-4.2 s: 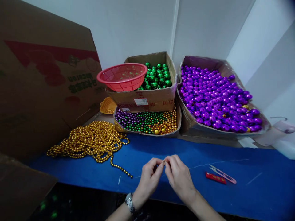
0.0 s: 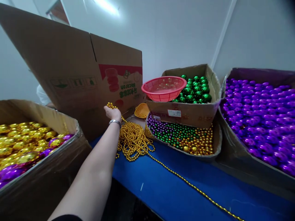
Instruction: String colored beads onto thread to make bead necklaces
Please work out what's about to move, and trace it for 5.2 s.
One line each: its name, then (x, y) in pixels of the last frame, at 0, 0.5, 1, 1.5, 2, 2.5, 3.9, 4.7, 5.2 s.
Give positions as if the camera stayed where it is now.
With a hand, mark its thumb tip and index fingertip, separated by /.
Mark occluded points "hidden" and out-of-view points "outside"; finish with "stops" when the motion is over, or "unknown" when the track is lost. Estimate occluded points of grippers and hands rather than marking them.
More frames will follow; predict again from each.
long gold bead strand: (131, 140) (148, 145) (157, 156) (142, 146) (147, 145) (145, 145) (142, 142) (140, 139) (136, 136)
short gold bead strand: hidden hidden hidden hidden hidden hidden hidden (201, 176) (227, 187)
left hand: (117, 108)/(113, 107) (199, 160)/(202, 153) (206, 169)/(197, 170) (162, 179)/(159, 176) (156, 186)/(154, 184) (153, 183)/(152, 182) (151, 170)/(151, 172) (173, 168)/(170, 171) (151, 156)/(150, 158)

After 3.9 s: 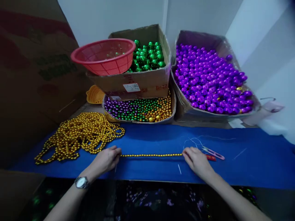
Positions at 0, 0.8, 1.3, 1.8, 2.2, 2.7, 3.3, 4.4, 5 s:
long gold bead strand: (81, 135) (77, 132) (82, 129) (95, 128) (86, 130) (83, 130) (82, 129) (91, 128) (121, 131)
short gold bead strand: hidden (160, 139) (179, 137) (196, 130) (196, 130) (196, 130) (196, 130) (195, 133) (202, 129)
pink thread snips: (214, 153) (214, 153) (213, 151) (212, 148) (191, 143) (175, 140) (171, 137) (191, 129) (269, 96)
left hand: (118, 155)/(119, 157) (138, 144)/(137, 147) (115, 142)/(114, 144) (123, 143)/(121, 144) (120, 142)/(117, 143) (117, 140)/(114, 142) (114, 138)/(112, 139) (133, 147)/(131, 147) (218, 117)/(222, 118)
right hand: (185, 152)/(184, 154) (155, 144)/(153, 137) (185, 133)/(184, 129) (212, 149)/(211, 144) (193, 145)/(188, 139) (174, 143)/(172, 137) (170, 141)/(170, 136) (186, 130)/(186, 127) (236, 103)/(231, 106)

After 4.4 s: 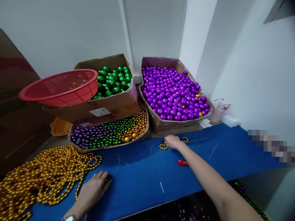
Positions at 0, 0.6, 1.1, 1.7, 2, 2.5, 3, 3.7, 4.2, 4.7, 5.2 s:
long gold bead strand: (44, 175) (73, 173) stops
short gold bead strand: (171, 144) (173, 141) (174, 135) (177, 144) (178, 142) (181, 140) (185, 139) (187, 138) (184, 142) (172, 145) (163, 150)
pink thread snips: (167, 141) (184, 114) (271, 153) (204, 183) (204, 187) (209, 187) (214, 185) (215, 180) (219, 172) stops
left hand: (110, 179)/(108, 180) (172, 132)/(179, 130) (166, 146)/(166, 150) (179, 172)/(178, 174) (192, 173)/(190, 175) (209, 170)/(206, 173) (218, 170)/(215, 174) (211, 165)/(209, 170) (183, 158)/(183, 164) (165, 160)/(166, 165) (155, 175)/(157, 172)
right hand: (165, 143)/(165, 140) (179, 118)/(178, 120) (257, 161)/(258, 165) (207, 189)/(199, 184) (204, 191)/(201, 189) (212, 193)/(207, 188) (218, 191)/(214, 185) (219, 183)/(214, 180) (199, 165)/(193, 161) (172, 166)/(172, 173) (172, 172)/(167, 169)

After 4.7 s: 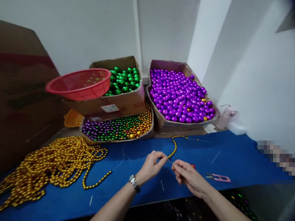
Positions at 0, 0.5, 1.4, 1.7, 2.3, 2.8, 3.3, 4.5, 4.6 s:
short gold bead strand: (175, 144) (168, 147) (169, 143) (170, 143) (170, 140) (165, 142) (164, 143) (163, 141) (163, 141)
long beading needle: (215, 158) (215, 158) (215, 158) (215, 158) hidden hidden (147, 162) (144, 166) (144, 166)
left hand: (167, 158)/(168, 163) (157, 171)/(159, 169) (153, 160)/(155, 169) (151, 166)/(150, 174) (150, 161)/(151, 165) (142, 161)/(143, 165) (136, 163)/(138, 165) stops
right hand: (174, 164)/(172, 171) (173, 171)/(168, 167) (159, 170)/(151, 165) (154, 169)/(149, 168) (217, 160)/(213, 156) (210, 155)/(202, 155) (151, 167)/(146, 164) (149, 170)/(144, 168) (149, 169)/(144, 168)

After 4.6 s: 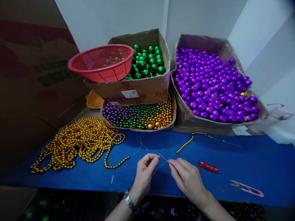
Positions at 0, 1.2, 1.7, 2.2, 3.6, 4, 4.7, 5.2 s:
short gold bead strand: (191, 139) (191, 141) (190, 142) (188, 141) (202, 134) (206, 147) (207, 148) (202, 150)
long beading needle: (166, 160) (160, 173) (155, 171) (149, 170) (289, 22) outside outside (193, 89)
left hand: (159, 158)/(159, 160) (159, 159)/(157, 164) (143, 158)/(147, 164) (141, 156)/(144, 161) (201, 113)/(201, 118) (221, 108)/(222, 114) (206, 118)/(205, 124) (176, 142)/(174, 147)
right hand: (173, 166)/(167, 163) (167, 175)/(162, 174) unknown

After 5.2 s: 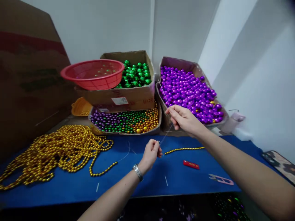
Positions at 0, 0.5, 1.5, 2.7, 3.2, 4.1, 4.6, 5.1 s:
long beading needle: (164, 95) (159, 97) (156, 94) hidden hidden (176, 129) (166, 131) (151, 133)
left hand: (160, 141)/(159, 146) (129, 154)/(129, 150) (120, 132)/(118, 134) (142, 117)/(143, 117) (141, 119)/(143, 117) (144, 114)/(145, 114) (131, 127)/(134, 129) (136, 119)/(138, 118)
right hand: (170, 108)/(166, 113) (164, 112)/(159, 113) (160, 105)/(156, 106) unknown

